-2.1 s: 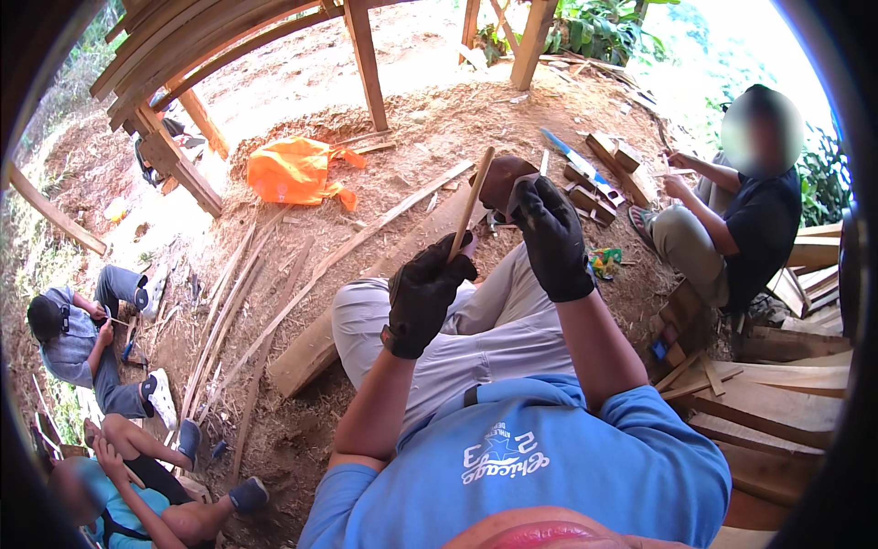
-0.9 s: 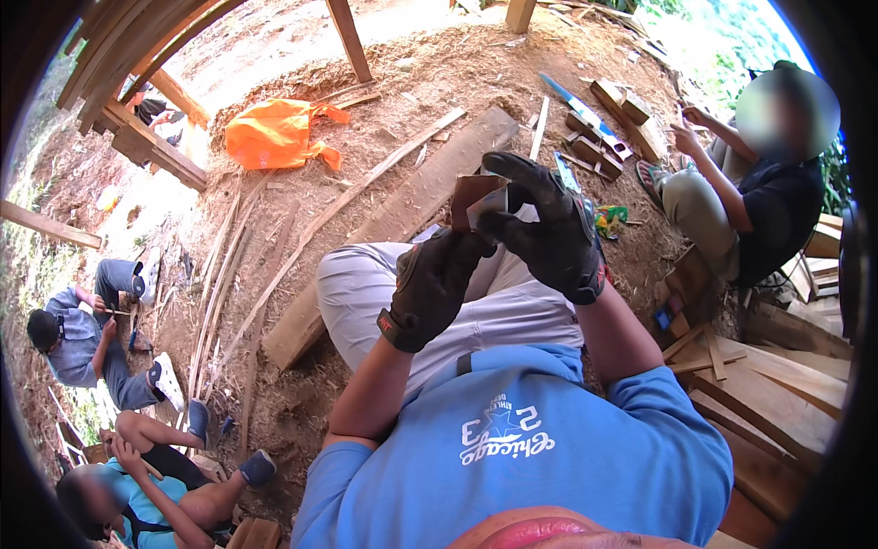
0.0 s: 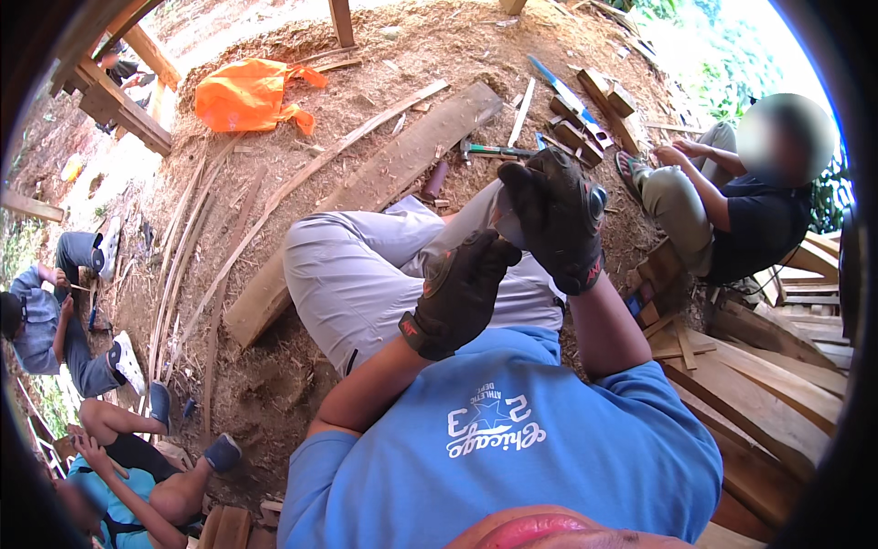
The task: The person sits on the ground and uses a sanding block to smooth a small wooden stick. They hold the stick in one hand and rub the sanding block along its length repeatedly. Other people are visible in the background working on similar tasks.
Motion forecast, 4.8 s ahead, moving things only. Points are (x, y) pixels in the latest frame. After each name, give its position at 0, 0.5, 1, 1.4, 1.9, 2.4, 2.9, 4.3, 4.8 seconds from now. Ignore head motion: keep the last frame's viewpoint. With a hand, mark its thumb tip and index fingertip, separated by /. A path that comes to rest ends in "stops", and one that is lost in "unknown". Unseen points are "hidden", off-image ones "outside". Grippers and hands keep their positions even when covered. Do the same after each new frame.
thin wooden stick: (490, 231) (473, 218) (485, 207) (489, 214) (499, 225) (497, 225) (496, 224) (502, 240) (494, 236)
brown sandpaper piece: (508, 217) (543, 199) (533, 206) (512, 240) (539, 170) (497, 234) (513, 182) (548, 169) (517, 205)
left hand: (507, 253)/(512, 247) (478, 231)/(489, 201) (480, 218)/(498, 227) (486, 232)/(502, 234) (493, 240)/(497, 236) (493, 241)/(496, 235) (492, 245)/(488, 234) (495, 254)/(496, 257) (487, 250)/(495, 263)
right hand: (512, 176)/(517, 178) (543, 140)/(536, 171) (530, 138)/(527, 175) (497, 180)/(499, 194) (522, 151)/(527, 144) (497, 182)/(510, 189) (515, 159)/(519, 164) (534, 151)/(540, 152) (515, 179)/(515, 174)

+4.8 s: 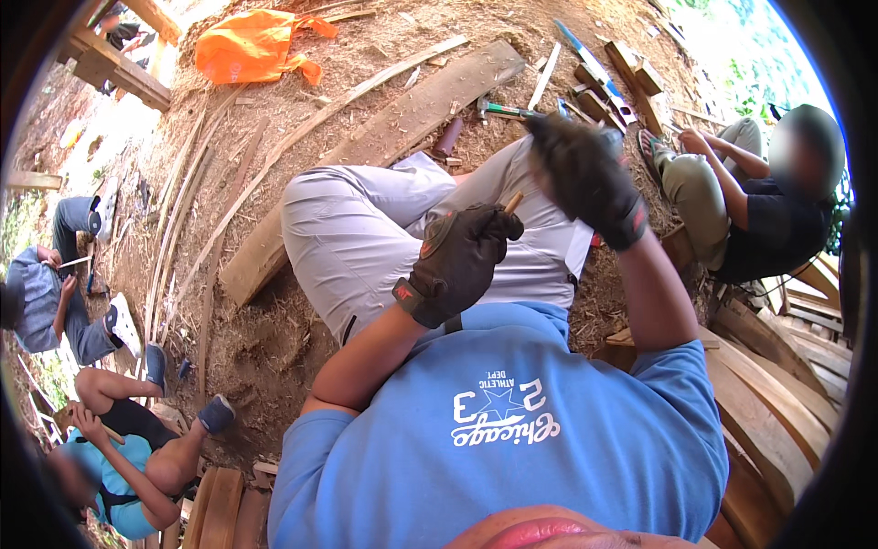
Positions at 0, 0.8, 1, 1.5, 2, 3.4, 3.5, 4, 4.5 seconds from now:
thin wooden stick: (513, 203) (511, 204) (510, 204) (502, 205) (494, 206) (503, 211) (496, 204) (499, 211) (503, 218)
brown sandpaper piece: (540, 172) (498, 204) (553, 138) (570, 125) (562, 156) (554, 116) (541, 153) (497, 215) (512, 208)
left hand: (504, 218)/(511, 233) (494, 223)/(504, 220) (493, 222)/(499, 223) (487, 223)/(500, 231) (482, 212)/(500, 239) (495, 219)/(499, 245) (490, 215)/(495, 241) (487, 224)/(494, 237) (504, 225)/(502, 253)
right hand: (540, 143)/(541, 137) (491, 164)/(500, 153) (538, 127)/(545, 118) (559, 106)/(561, 95) (544, 105)/(559, 148) (546, 101)/(548, 103) (534, 127)/(535, 113) (499, 169)/(500, 156) (516, 162)/(516, 156)

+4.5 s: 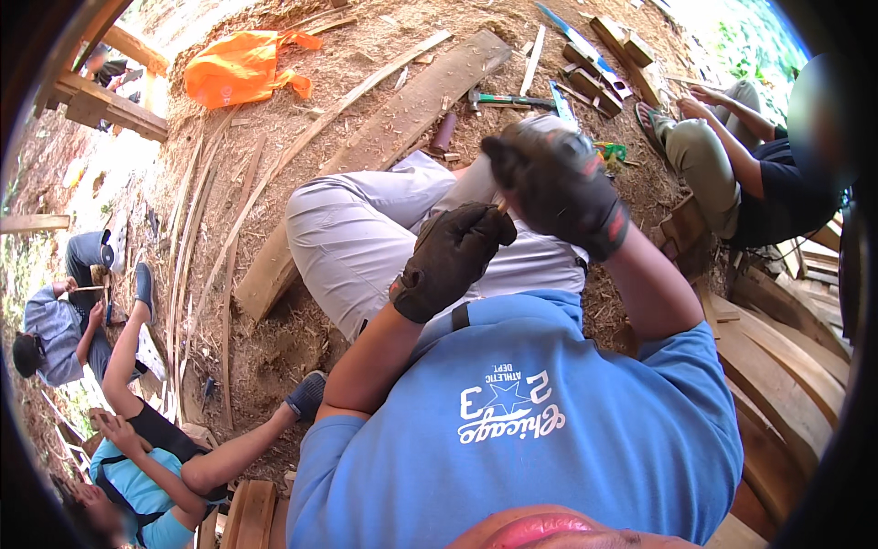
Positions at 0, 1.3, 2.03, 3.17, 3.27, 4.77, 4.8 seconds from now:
thin wooden stick: (501, 207) (485, 226) (508, 217) (518, 219) (505, 214) (501, 230) (502, 230)
brown sandpaper piece: (508, 196) (538, 174) (531, 143) (581, 143) (565, 166) (524, 142) (541, 143)
left hand: (502, 214)/(504, 242) (466, 230)/(486, 254) (488, 233)/(495, 236) (502, 232)/(513, 236) (493, 227)/(501, 233) (481, 244)/(495, 251) (482, 243)/(496, 250)
right hand: (505, 150)/(506, 144) (520, 141)/(524, 134) (525, 121)/(529, 129) (579, 112)/(578, 116) (555, 132)/(549, 132) (531, 135)/(528, 128) (540, 133)/(536, 125)

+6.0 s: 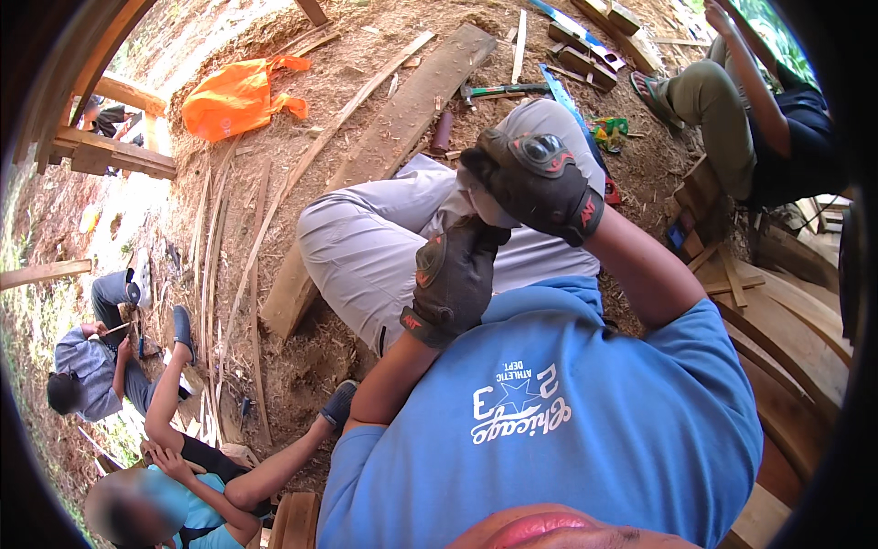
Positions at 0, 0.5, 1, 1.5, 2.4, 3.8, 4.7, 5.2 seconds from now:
thin wooden stick: hidden (498, 215) (498, 220) (493, 223) (500, 228) (514, 252) (525, 261) (526, 259)
brown sandpaper piece: (486, 200) (529, 160) (536, 130) (539, 154) (509, 188) (527, 190) (517, 229) (544, 209)
left hand: (483, 231)/(496, 228) (477, 242)/(490, 227) (491, 237)/(492, 230) (486, 240)/(482, 222) (501, 249)/(497, 237) (511, 269)/(516, 263) (518, 279)/(523, 275) (519, 270)/(526, 269)
right hand: (472, 164)/(480, 157) (518, 140)/(508, 119) (524, 98)/(529, 107) (519, 120)/(522, 124) (493, 179)/(484, 166) (513, 191)/(499, 172) (506, 218)/(502, 211) (523, 197)/(515, 190)

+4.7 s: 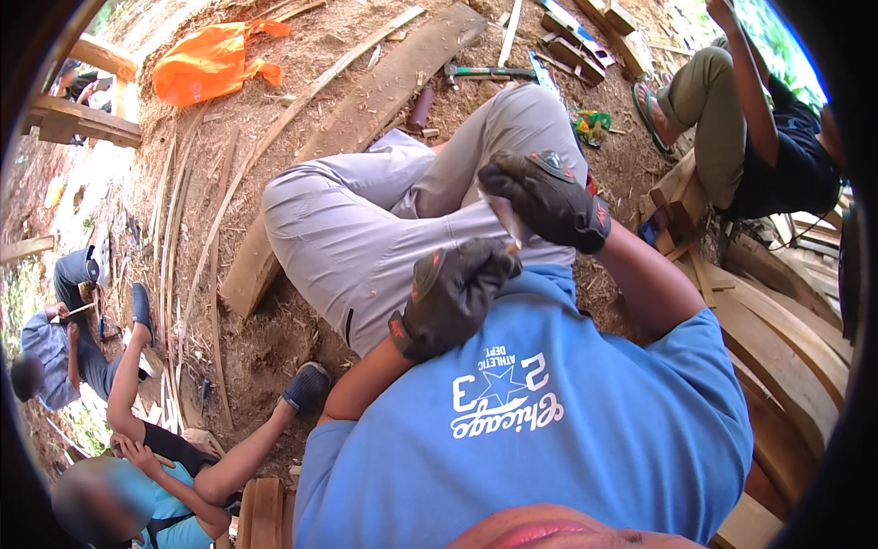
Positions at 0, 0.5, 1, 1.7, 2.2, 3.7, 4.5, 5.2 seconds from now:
thin wooden stick: (512, 248) (514, 246) hidden hidden (488, 240) (509, 249) (493, 198) (460, 170)
brown sandpaper piece: (503, 214) (534, 196) (503, 245) (498, 254) (527, 189) (506, 219) (506, 169) (469, 146)
left hand: (504, 267)/(509, 263) (507, 258)/(512, 257) (504, 263)/(513, 260) (500, 263)/(505, 253) (481, 241)/(492, 254) (505, 255)/(507, 259) (511, 209)/(501, 195) (457, 189)/(462, 170)
right hand: (494, 201)/(488, 195) (513, 181)/(503, 173) (505, 213)/(485, 197) (481, 218)/(475, 217) (509, 183)/(497, 160) (493, 209)/(481, 188) (482, 192)/(470, 149) (486, 174)/(464, 151)

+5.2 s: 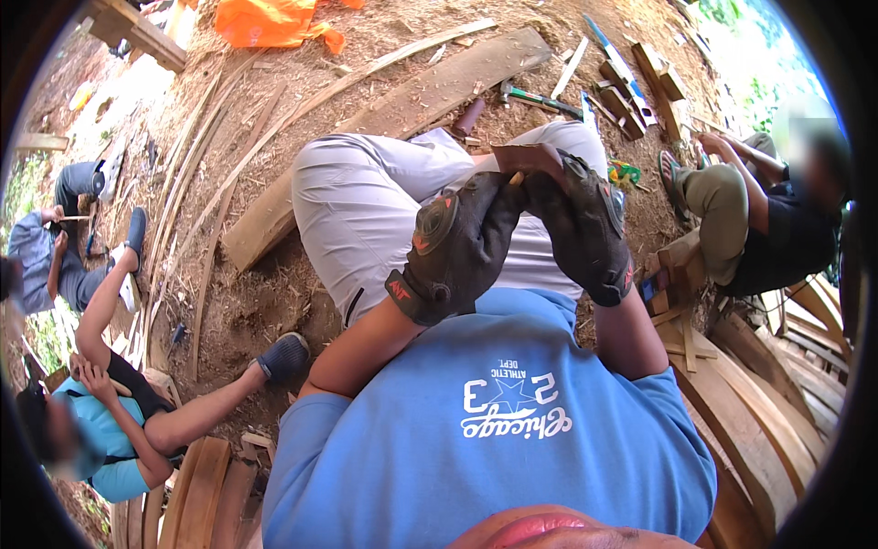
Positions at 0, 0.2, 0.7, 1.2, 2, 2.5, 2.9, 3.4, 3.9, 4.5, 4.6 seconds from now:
thin wooden stick: (516, 180) (492, 165) (504, 171) (442, 135) (424, 152) (477, 140) (500, 55) stops
brown sandpaper piece: (530, 161) (497, 153) (500, 159) (488, 161) (446, 83) (449, 108) (445, 94) (442, 91) (446, 90) (442, 84) (442, 84)
left hand: (510, 197)/(517, 181) (486, 183)/(496, 169) (489, 187)/(498, 183) (435, 146)/(446, 158) (407, 68)/(425, 75) (441, 87)/(437, 95) (445, 101)/(436, 79) (450, 101)/(429, 76) (452, 99)/(428, 72) (456, 88)/(425, 68) (456, 89)/(425, 67)
right hand: (538, 191)/(524, 164) (513, 180)/(490, 156) (521, 185)/(507, 158) (504, 175)/(490, 152) (459, 114)/(485, 96) (464, 110)/(465, 102) (490, 60)/(472, 63) (452, 68)/(452, 69) (449, 75)/(449, 76) (473, 83)/(467, 78) (477, 84)/(469, 80)

